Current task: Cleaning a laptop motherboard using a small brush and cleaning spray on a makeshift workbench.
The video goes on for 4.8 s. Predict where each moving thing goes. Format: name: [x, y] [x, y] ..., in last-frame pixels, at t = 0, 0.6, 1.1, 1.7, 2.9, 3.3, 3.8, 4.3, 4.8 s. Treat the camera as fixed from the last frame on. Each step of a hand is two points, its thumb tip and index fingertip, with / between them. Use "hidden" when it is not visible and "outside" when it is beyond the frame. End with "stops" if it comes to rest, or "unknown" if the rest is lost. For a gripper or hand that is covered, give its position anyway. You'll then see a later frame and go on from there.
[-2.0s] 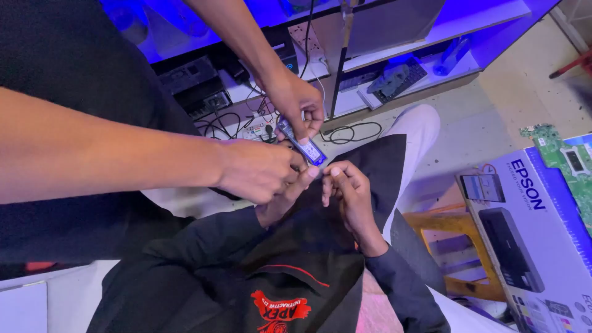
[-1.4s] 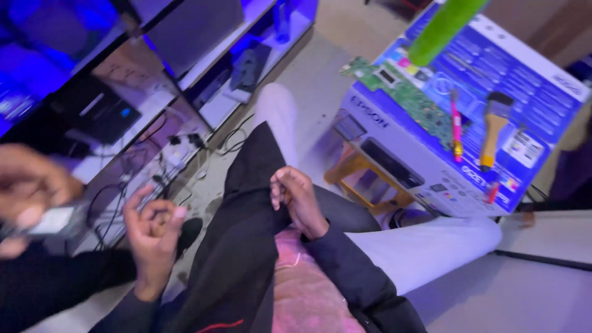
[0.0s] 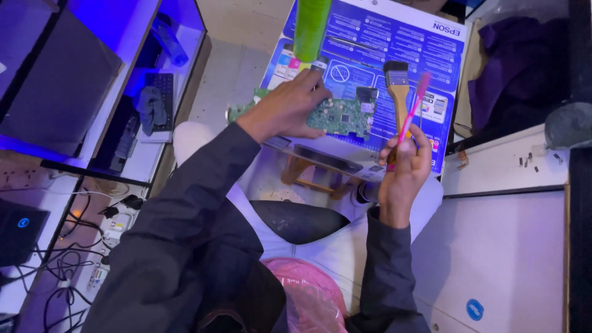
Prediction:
green laptop motherboard: [319, 117] [315, 181] [286, 194] [281, 186] [284, 189] [290, 186] [290, 177] [261, 148] [244, 150]
pink toothbrush: [411, 116] [390, 119] [337, 107] [352, 150] [320, 158] [331, 151] [328, 141] [358, 168] [338, 185]
left hand: [322, 136]/[326, 96] [314, 234]/[306, 153] [280, 160]/[327, 188] [267, 158]/[312, 165] [272, 159]/[309, 180] [273, 158]/[310, 180] [269, 158]/[306, 175] [236, 130]/[276, 133] [212, 128]/[249, 118]
right hand: [403, 140]/[407, 128] [373, 143]/[372, 134] [336, 122]/[333, 128] [358, 169]/[364, 151] [339, 177]/[326, 183] [349, 168]/[336, 168] [346, 156]/[337, 155] [368, 182]/[367, 175] [345, 198]/[345, 190]

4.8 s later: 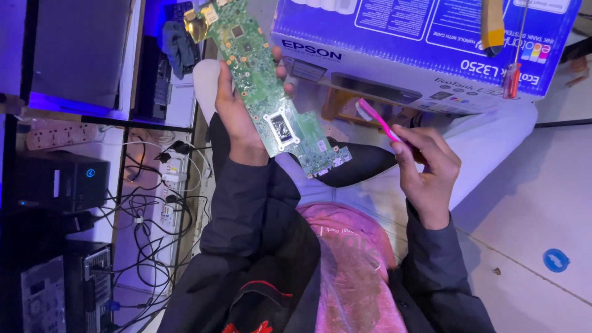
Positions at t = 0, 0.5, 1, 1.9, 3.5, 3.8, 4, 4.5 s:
green laptop motherboard: [264, 88] [259, 85] [231, 84] [331, 148] [359, 6] stops
pink toothbrush: [384, 126] [390, 127] [409, 138] [366, 169] [459, 111] [476, 70] [448, 67] [436, 120]
green spray can: hidden hidden hidden outside outside outside outside [284, 49]
left hand: [225, 62]/[267, 43] [222, 69]/[246, 41] [195, 93]/[221, 50] [315, 179]/[302, 112] outside outside outside [330, 73]/[386, 53]
right hand: [394, 141]/[395, 130] [399, 148]/[396, 134] [394, 150]/[399, 131] [323, 179]/[351, 106] [431, 129]/[432, 116] [440, 100]/[439, 89] [444, 109]/[429, 78] [460, 144]/[453, 112]

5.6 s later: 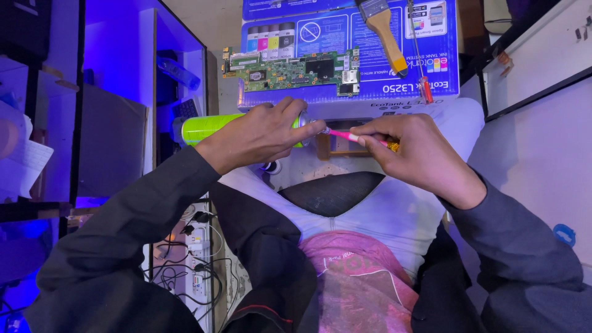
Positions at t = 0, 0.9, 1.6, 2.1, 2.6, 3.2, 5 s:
green laptop motherboard: [291, 71] [291, 71] [291, 71] [291, 71] [278, 75] [280, 124] [273, 154]
pink toothbrush: [350, 137] [350, 139] [399, 110] [403, 101] [397, 103] [322, 126] [333, 135]
green spray can: [242, 130] [237, 129] [255, 57] outside outside stops
right hand: [361, 137]/[350, 131] [362, 140]/[350, 131] [419, 122]/[409, 107] [424, 119]/[413, 100] [420, 116]/[410, 98] [349, 141]/[332, 122] [347, 145]/[340, 130]

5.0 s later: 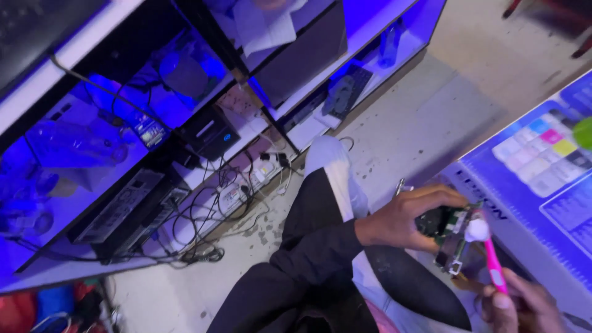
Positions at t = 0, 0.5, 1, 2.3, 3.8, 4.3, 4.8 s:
green laptop motherboard: [442, 229] [446, 231] [450, 233] [439, 214] [457, 209] [453, 221] [446, 225]
pink toothbrush: [492, 262] [491, 263] [490, 265] [531, 301] [494, 302] [525, 307] [508, 286]

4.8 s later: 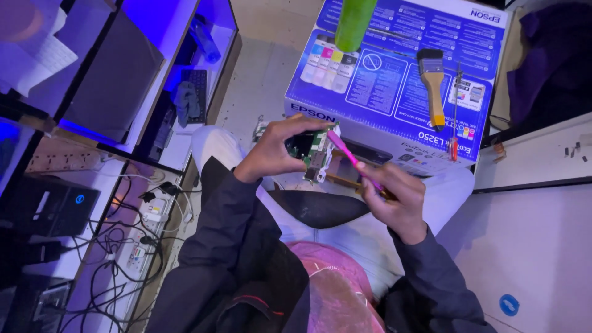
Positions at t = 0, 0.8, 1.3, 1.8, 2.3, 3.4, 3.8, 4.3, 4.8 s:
green laptop motherboard: [302, 146] [295, 151] [293, 147] [294, 148] [304, 143] [305, 143] [279, 139] [275, 134] [276, 128]
pink toothbrush: [352, 159] [349, 160] [359, 153] [362, 155] [361, 158] [362, 159] [359, 158] [365, 159] [351, 172]
left hand: [317, 165]/[332, 123] [309, 174]/[326, 135] [308, 168]/[325, 132] [308, 161]/[329, 128] [318, 162]/[334, 125] [322, 163]/[334, 119] [310, 162]/[332, 129] [316, 159]/[338, 130] [317, 162]/[342, 137]
right hand: [365, 178]/[359, 167] [362, 174]/[355, 167] [370, 167]/[362, 160] [368, 172]/[365, 162] [369, 177]/[368, 163] [371, 183]/[367, 170] [381, 175]/[373, 167] [379, 182]/[372, 175] [376, 188]/[368, 185]

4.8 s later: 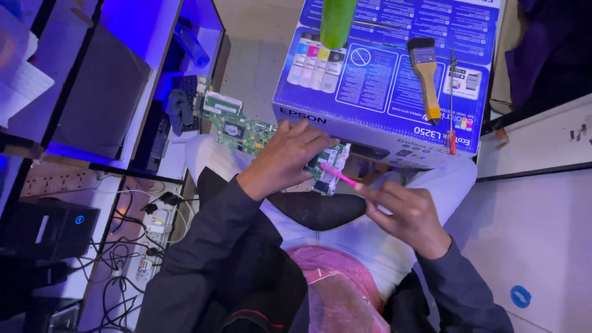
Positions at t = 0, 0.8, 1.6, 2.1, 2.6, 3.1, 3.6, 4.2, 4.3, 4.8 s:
green laptop motherboard: [266, 141] [269, 153] [288, 172] [299, 163] [298, 165] [297, 170] [303, 143] [260, 134] [261, 132] [264, 137]
pink toothbrush: [347, 179] [339, 139] [314, 129] [303, 138] [300, 144] [301, 148] [314, 154] [330, 154] [326, 153] [335, 155]
left hand: [311, 171]/[334, 145] [224, 137]/[277, 102] [243, 140]/[309, 123] [249, 121]/[315, 121] [252, 131]/[318, 134] [264, 142]/[318, 147] [279, 162]/[320, 139] [308, 163]/[289, 91] [309, 160]/[287, 89] [316, 167]/[301, 100]
right hand: [374, 195]/[366, 192] [354, 153]/[353, 139] [324, 150]/[322, 151] [332, 149]/[327, 147] [339, 143]/[326, 138] [336, 139]/[325, 137] [341, 152]/[331, 147] [344, 170]/[335, 161] [343, 172]/[334, 162] [342, 168]/[338, 163]

